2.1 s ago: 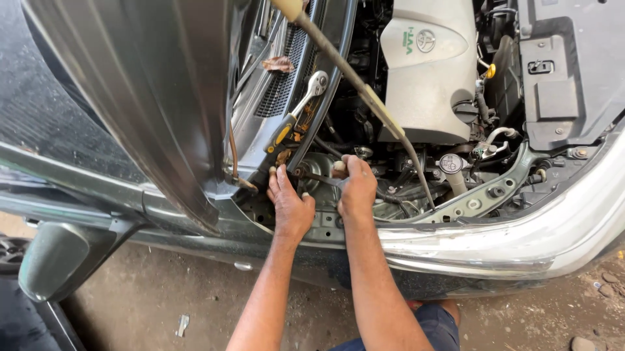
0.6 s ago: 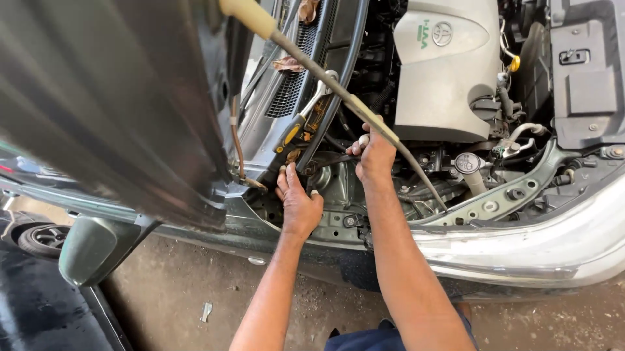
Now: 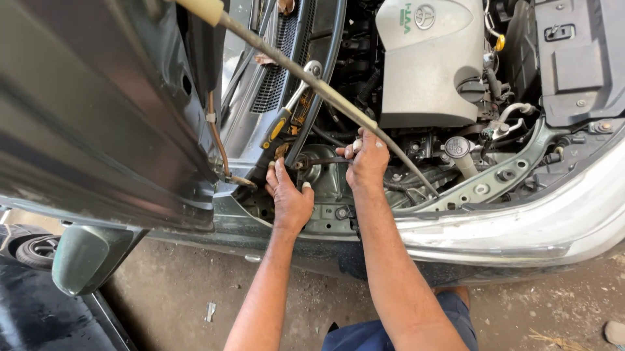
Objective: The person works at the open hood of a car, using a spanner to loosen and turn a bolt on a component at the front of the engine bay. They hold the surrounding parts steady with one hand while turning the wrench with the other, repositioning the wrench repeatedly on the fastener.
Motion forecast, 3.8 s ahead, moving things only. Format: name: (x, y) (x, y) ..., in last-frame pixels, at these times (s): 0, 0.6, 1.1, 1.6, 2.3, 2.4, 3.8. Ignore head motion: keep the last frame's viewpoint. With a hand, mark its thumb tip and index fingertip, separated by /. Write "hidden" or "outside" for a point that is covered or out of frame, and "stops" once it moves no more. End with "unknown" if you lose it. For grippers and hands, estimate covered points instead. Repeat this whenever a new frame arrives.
dark metal spanner: (334, 161) (328, 169) (331, 165) (321, 145) (330, 147) (332, 156) (323, 150)
right hand: (371, 123)/(360, 133) (360, 142)/(349, 151) (357, 130)/(349, 146) (348, 85)/(335, 108) (361, 96)/(348, 112) (367, 113)/(353, 126) (345, 91)/(335, 113)

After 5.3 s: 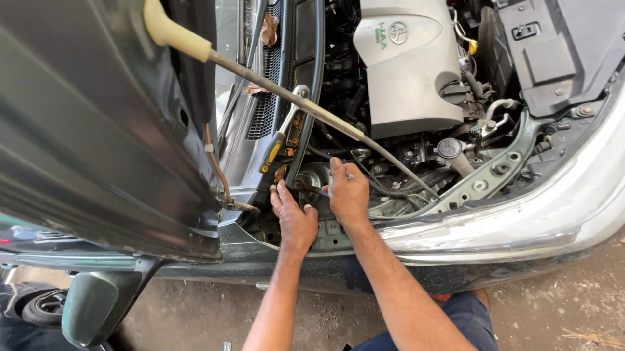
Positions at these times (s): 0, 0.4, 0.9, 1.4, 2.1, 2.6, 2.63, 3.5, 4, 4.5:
dark metal spanner: (320, 191) (321, 163) (322, 167) (325, 163) (328, 187) (326, 182) (326, 183) (327, 185) stops
ratchet with yellow and black handle: (283, 128) (283, 128) (283, 128) (283, 128) (283, 128) (294, 108) (295, 108) (277, 120) stops
thin hex key: hidden hidden hidden hidden hidden hidden hidden hidden (302, 173) (324, 191)
left hand: (308, 206)/(277, 182) (307, 208)/(277, 183) (306, 207)/(277, 181) (304, 205)/(278, 180) (299, 150)/(296, 147) (300, 128)/(295, 131) (300, 129)/(295, 132) (300, 133)/(298, 135) (297, 163)/(294, 161) (316, 207)/(317, 194)
right hand: (337, 157)/(333, 172) (349, 96)/(328, 120) (346, 103)/(333, 124) (351, 109)/(341, 128) (334, 177)/(334, 180) stops

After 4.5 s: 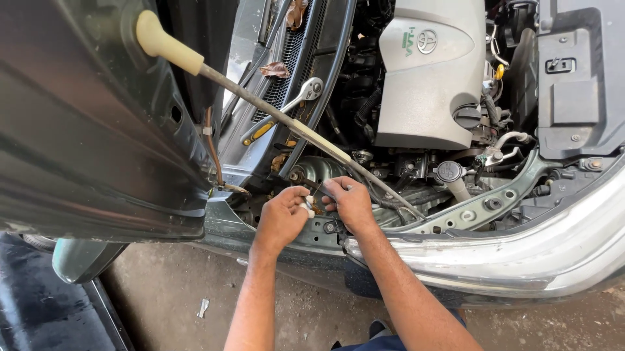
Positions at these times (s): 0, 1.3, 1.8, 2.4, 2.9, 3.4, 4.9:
dark metal spanner: (318, 189) (303, 181) (302, 182) (304, 184) (305, 175) (299, 172) hidden
left hand: (303, 206)/(307, 192) (315, 208)/(310, 189) (316, 208)/(306, 189) (290, 182)/(296, 172) (290, 202)/(296, 175) (295, 198)/(280, 170) (299, 195)/(293, 170)
right hand: (327, 179)/(325, 185) (311, 180)/(313, 179) (309, 181)/(310, 181) (310, 182)/(311, 180) (310, 177)/(312, 178) (306, 177)/(309, 178) (309, 180)/(304, 178)

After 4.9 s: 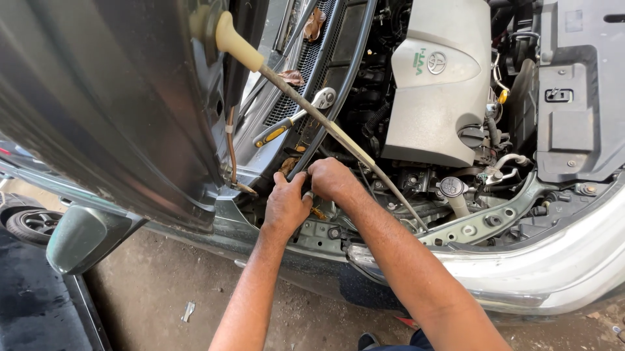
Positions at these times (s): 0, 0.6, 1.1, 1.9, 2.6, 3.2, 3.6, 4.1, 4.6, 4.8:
dark metal spanner: hidden (317, 184) (337, 164) (308, 164) (312, 172) (305, 170) (304, 171) (299, 175) (314, 172) (299, 189)
left hand: (308, 197)/(304, 171) (303, 192)/(307, 176) (313, 197)/(305, 177) (302, 201)/(272, 184) (295, 197)/(279, 188) (293, 193)/(286, 192) (301, 199)/(288, 189) stops
right hand: (318, 183)/(313, 180) (323, 198)/(313, 182) (342, 204)/(340, 190) (304, 179)/(311, 179) (307, 188)/(311, 185) (306, 184)/(308, 179) (306, 184)/(305, 179) (306, 186)/(304, 182) (314, 193)/(317, 185) (311, 201)/(308, 187)

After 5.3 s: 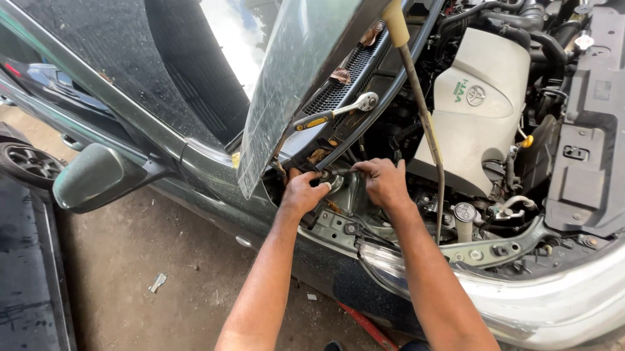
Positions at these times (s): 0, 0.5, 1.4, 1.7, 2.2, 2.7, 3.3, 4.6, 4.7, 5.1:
dark metal spanner: (347, 172) (340, 163) (348, 172) (337, 181) (376, 188) (486, 318) (351, 183) (348, 181) (349, 177) (366, 162)
left hand: (329, 187)/(319, 175) (326, 190)/(319, 179) (326, 184)/(319, 172) (330, 187)/(323, 171) (331, 197)/(317, 178) (356, 202)/(358, 198) (348, 191)/(356, 194) (354, 189)/(363, 189) stops
right hand: (361, 174)/(354, 169) (352, 170)/(344, 165) (346, 193)/(351, 175) (338, 199)/(338, 183) (368, 196)/(366, 190) (502, 311)/(475, 299) (373, 190)/(366, 180) (360, 175)/(352, 172) (364, 174)/(355, 171) (376, 175)/(368, 172)

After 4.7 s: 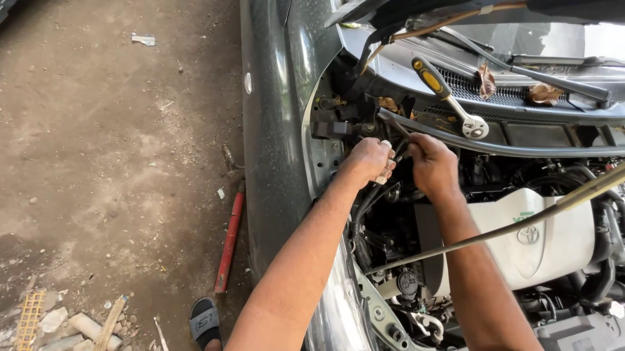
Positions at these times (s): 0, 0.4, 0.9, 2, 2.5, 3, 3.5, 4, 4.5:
dark metal spanner: (403, 133) (425, 143) (412, 143) (406, 135) (396, 152) (380, 142) (383, 142) (395, 141) (406, 144)
left hand: (389, 148)/(393, 157) (390, 148)/(394, 159) (389, 151)/(392, 160) (388, 173)/(387, 177) (356, 154)/(358, 163) (385, 149)/(386, 157) (384, 141)/(387, 147) (389, 145)/(391, 150) (394, 147)/(391, 153)
right hand: (414, 146)/(412, 136) (417, 160)/(415, 151) (419, 163)/(420, 149) (406, 150)/(405, 141) (402, 164)/(403, 159) (388, 159)/(390, 159) (381, 167)/(380, 162) (394, 162)/(396, 145) (415, 162)/(430, 162)

